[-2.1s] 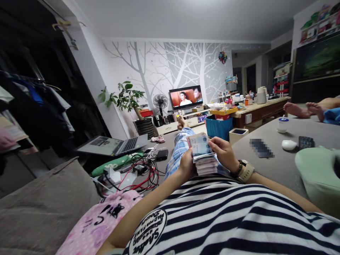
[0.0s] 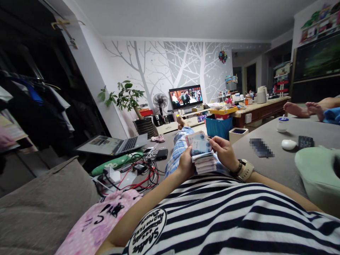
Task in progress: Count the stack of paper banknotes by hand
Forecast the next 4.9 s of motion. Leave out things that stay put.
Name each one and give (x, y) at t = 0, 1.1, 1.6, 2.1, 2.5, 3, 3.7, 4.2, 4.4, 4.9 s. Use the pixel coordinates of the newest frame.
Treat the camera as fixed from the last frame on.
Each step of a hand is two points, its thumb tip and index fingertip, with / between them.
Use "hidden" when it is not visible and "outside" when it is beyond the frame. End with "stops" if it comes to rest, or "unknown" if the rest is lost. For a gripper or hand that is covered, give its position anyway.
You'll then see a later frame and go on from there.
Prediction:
left hand: (195, 144)/(201, 141) (196, 143)/(202, 141) (197, 145)/(202, 142) (200, 147)/(200, 149) (196, 143)/(201, 143) (196, 143)/(201, 143) (196, 142)/(203, 143) (197, 144)/(202, 143) (197, 146)/(202, 144) (199, 147)/(201, 148)

